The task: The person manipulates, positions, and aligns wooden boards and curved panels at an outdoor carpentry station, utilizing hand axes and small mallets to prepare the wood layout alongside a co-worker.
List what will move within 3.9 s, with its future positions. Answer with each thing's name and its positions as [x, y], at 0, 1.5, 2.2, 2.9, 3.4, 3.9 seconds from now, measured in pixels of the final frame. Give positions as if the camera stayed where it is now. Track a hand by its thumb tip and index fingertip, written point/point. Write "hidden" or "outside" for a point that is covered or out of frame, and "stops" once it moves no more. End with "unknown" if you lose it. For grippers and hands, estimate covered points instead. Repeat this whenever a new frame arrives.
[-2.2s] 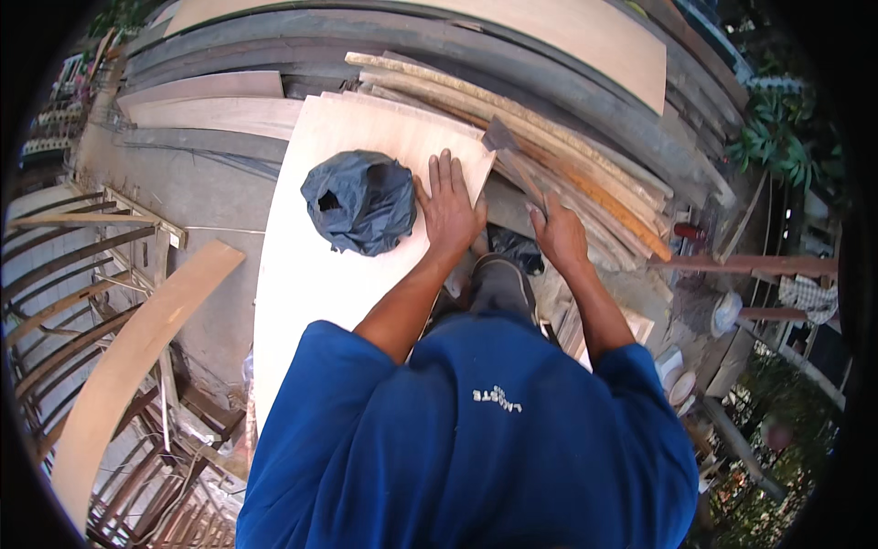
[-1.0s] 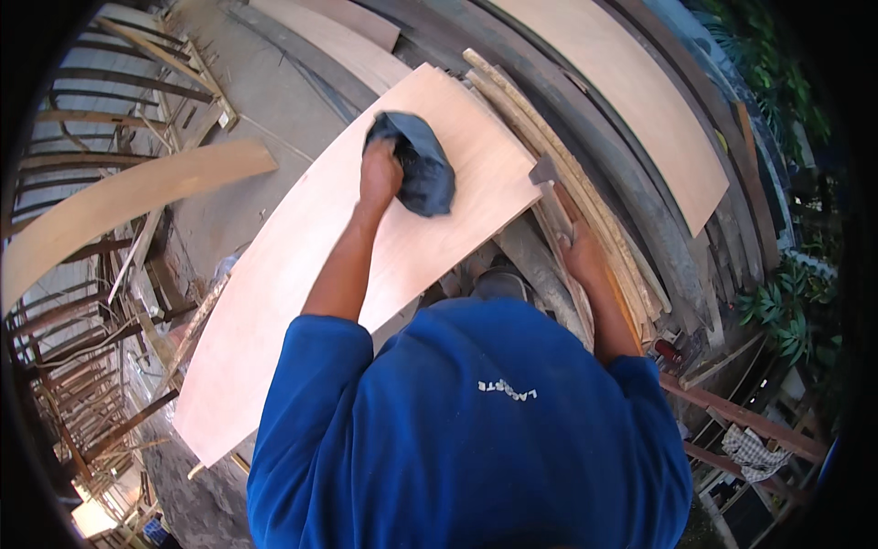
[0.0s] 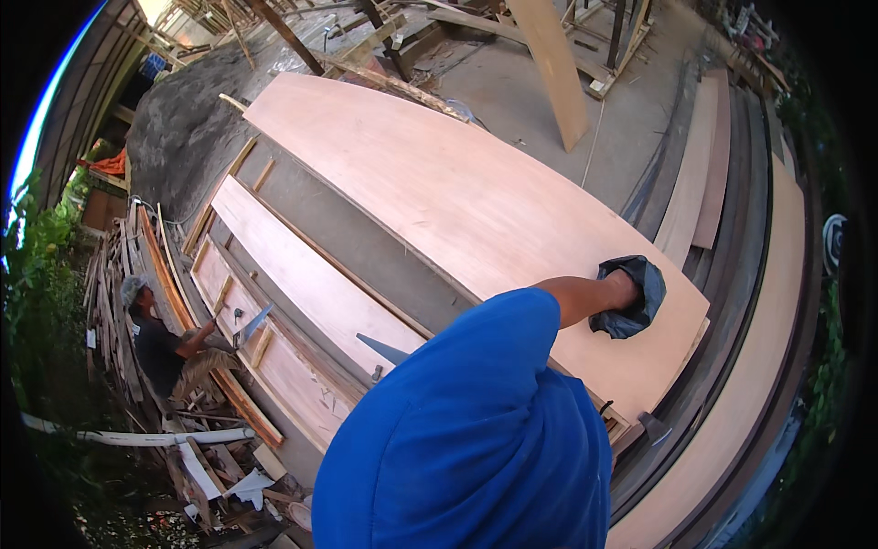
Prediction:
hand axe with wooden handle: [634, 434] [690, 376] [528, 241] [521, 199] [505, 129] [516, 170]
left hand: [640, 307]/[649, 296] [437, 186]/[439, 186] [442, 146]/[443, 148] [490, 135]/[489, 134] [484, 135]/[487, 129] [456, 182]/[457, 166]
right hand: [610, 445]/[607, 449] [660, 383]/[654, 390] [522, 266]/[526, 275] [511, 227]/[521, 231] [502, 161]/[514, 158] [512, 194]/[525, 197]

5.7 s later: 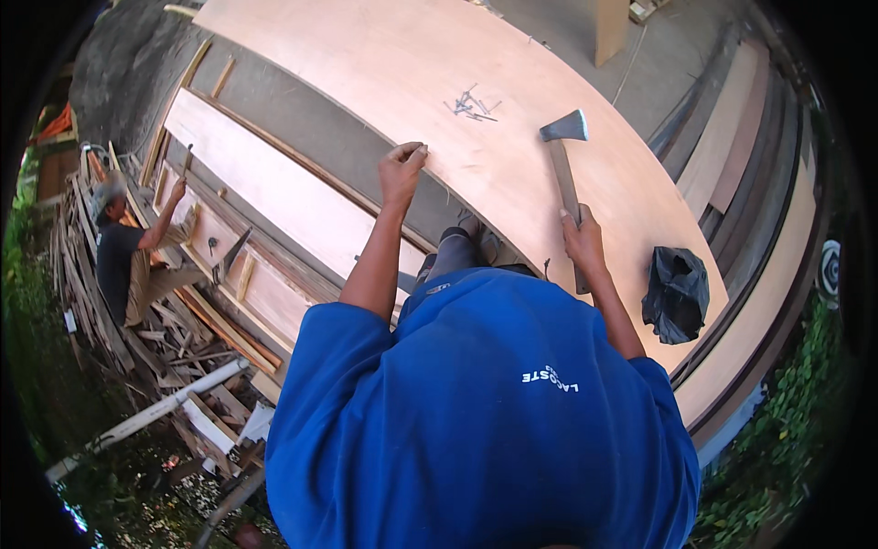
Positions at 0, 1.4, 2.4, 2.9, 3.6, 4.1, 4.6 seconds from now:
hand axe with wooden handle: [565, 178] [484, 127] [564, 198] [519, 135] [403, 43] [393, 36] outside
left hand: [422, 147]/[421, 146] [411, 162]/[410, 145] [454, 110]/[456, 107] [401, 76]/[406, 73] [330, 18]/[335, 18] outside outside
right hand: [563, 212]/[568, 215] [499, 185]/[511, 166] [563, 239]/[569, 241] [515, 165]/[525, 170] [400, 69]/[419, 72] [389, 56]/[406, 59] outside/[344, 4]

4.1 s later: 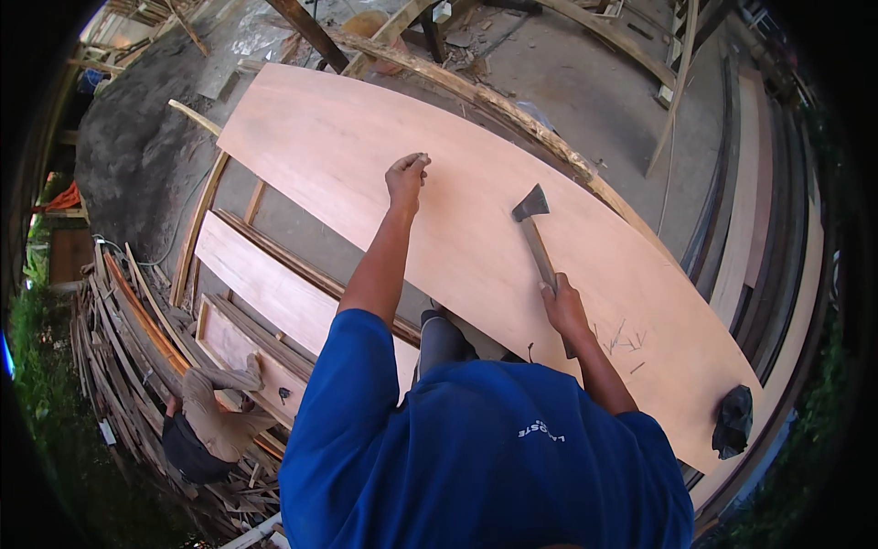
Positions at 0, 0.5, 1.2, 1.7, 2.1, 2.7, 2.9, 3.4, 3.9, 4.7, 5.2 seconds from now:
hand axe with wooden handle: [538, 250] [477, 168] [464, 101] [463, 147] [420, 248] [408, 250] [397, 243] [355, 237] [359, 245] [439, 242] [597, 387]
left hand: [424, 155]/[424, 156] [428, 110]/[426, 108] [419, 119]/[420, 110] [345, 215]/[346, 207] [360, 278]/[362, 273] [341, 241]/[344, 237] [344, 234]/[345, 230] [355, 234]/[353, 230] [354, 238]/[353, 233] [409, 282]/[410, 279] [577, 318]/[583, 313]
right hand: [544, 286]/[554, 282] [475, 201]/[485, 208] [442, 137]/[460, 131] [457, 184]/[471, 186] [436, 272]/[449, 265] [423, 278]/[438, 269] [415, 275]/[429, 264] [384, 269]/[397, 255] [387, 273]/[397, 259] [456, 285]/[473, 278] [569, 409]/[567, 415]

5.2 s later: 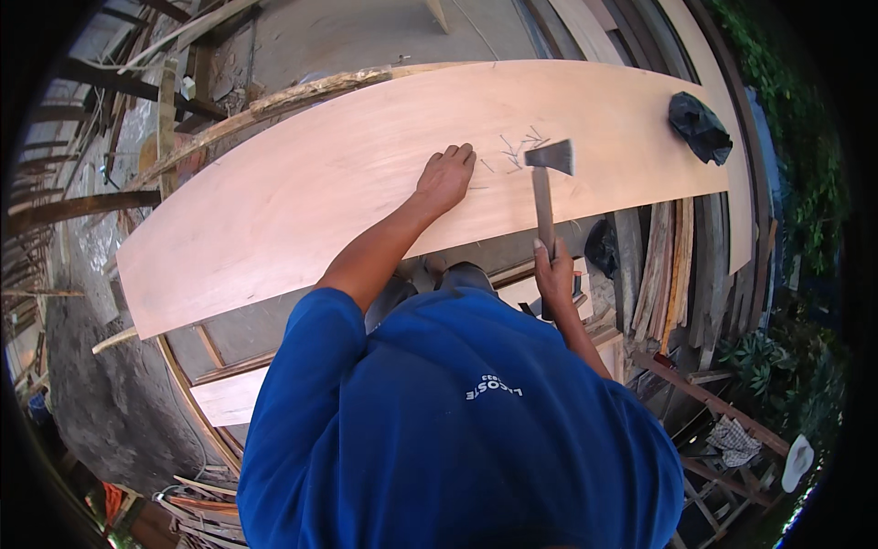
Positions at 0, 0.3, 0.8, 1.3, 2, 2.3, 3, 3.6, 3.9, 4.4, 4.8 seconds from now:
hand axe with wooden handle: [543, 203] [572, 226] [573, 181] [565, 166] [582, 175] [582, 175] [582, 175] [582, 175] [582, 175] [578, 160] [373, 200]
left hand: [463, 171]/[464, 162] [460, 166]/[461, 162] [473, 177]/[474, 173] [417, 168]/[417, 161] [423, 133]/[421, 138] [424, 129]/[422, 137] [377, 166]/[382, 165] [323, 209]/[329, 206] [294, 259]/[298, 257] [264, 299]/[269, 302] [234, 297]/[238, 295]
right hand: [537, 243]/[543, 248] [555, 259]/[554, 267] [563, 207]/[564, 213] [532, 142]/[529, 143] [547, 300]/[545, 295] [486, 302]/[481, 302] [485, 398]/[483, 393] [464, 251]/[472, 244] [541, 198]/[565, 193] [574, 188]/[580, 196] [405, 233]/[420, 234]

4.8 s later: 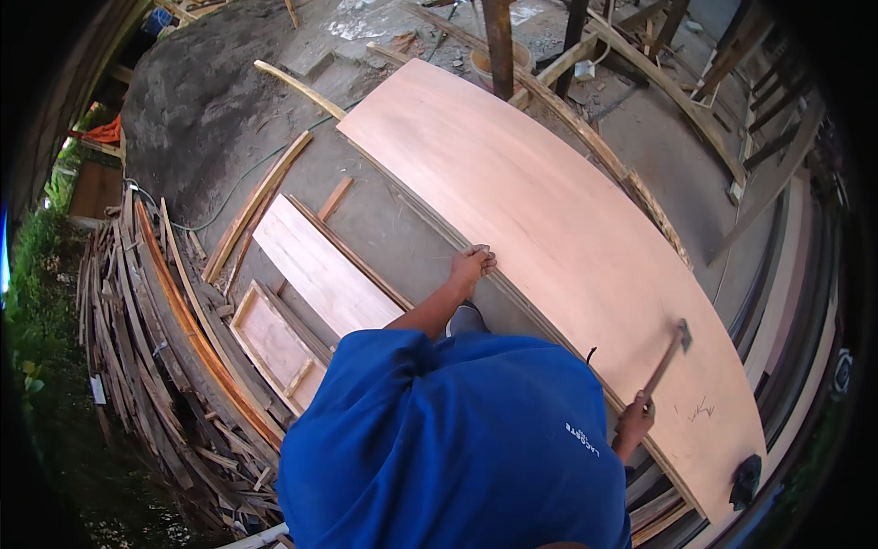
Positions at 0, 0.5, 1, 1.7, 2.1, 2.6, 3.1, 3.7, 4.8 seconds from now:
hand axe with wooden handle: [664, 364] [532, 236] [521, 201] [430, 120] [414, 46] [422, 50] [418, 108] [401, 129] [339, 102]
left hand: [487, 247]/[489, 250] [413, 211]/[416, 214] [380, 158]/[384, 161] [424, 69]/[426, 68] [425, 69]/[427, 68] [399, 78]/[401, 72] [346, 129]/[351, 131] [349, 140]/[353, 142] [358, 140]/[348, 134]
right hand: [643, 392]/[639, 397] [533, 286]/[539, 288] [523, 225]/[523, 230] [428, 149]/[436, 156] [417, 73]/[430, 63] [421, 72]/[434, 64] [421, 132]/[434, 133] [409, 150]/[420, 151] [358, 123]/[363, 112]

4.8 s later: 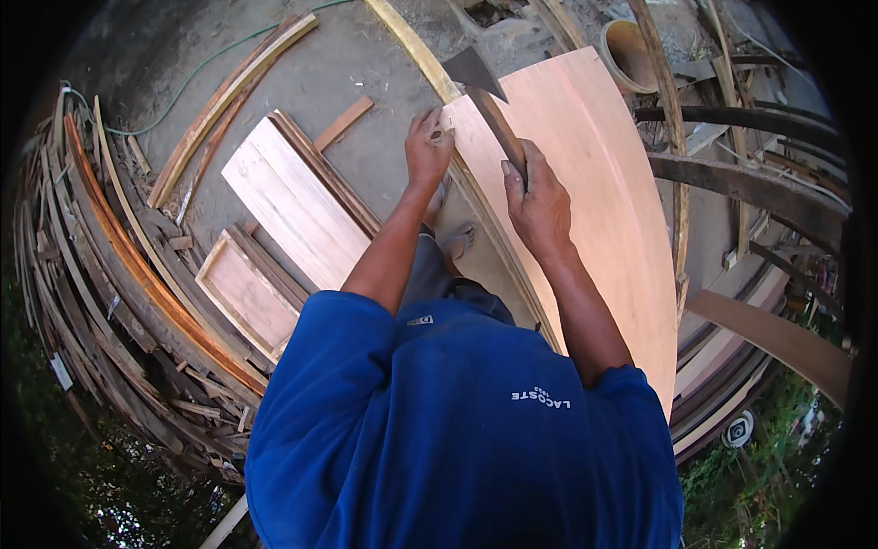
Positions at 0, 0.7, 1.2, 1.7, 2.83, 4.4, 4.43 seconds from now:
hand axe with wooden handle: [495, 121] [565, 251] [554, 363] [558, 368] [547, 373] [497, 414] [498, 412]
large curved plywood panel: [597, 226] [597, 226] [610, 298] [618, 321] [617, 331] [576, 298] [585, 295]
left hand: [454, 132]/[437, 111] [458, 118]/[434, 89] [550, 35]/[523, 38] [555, 35]/[552, 29] [529, 18]/[518, 19] [549, 25]/[541, 7] [549, 25]/[541, 7]
right hand: [506, 171]/[519, 147] [544, 287]/[559, 287] [545, 340]/[539, 345] [552, 341]/[547, 345] [546, 350]/[536, 354] [495, 393]/[481, 399] [488, 395]/[474, 401]

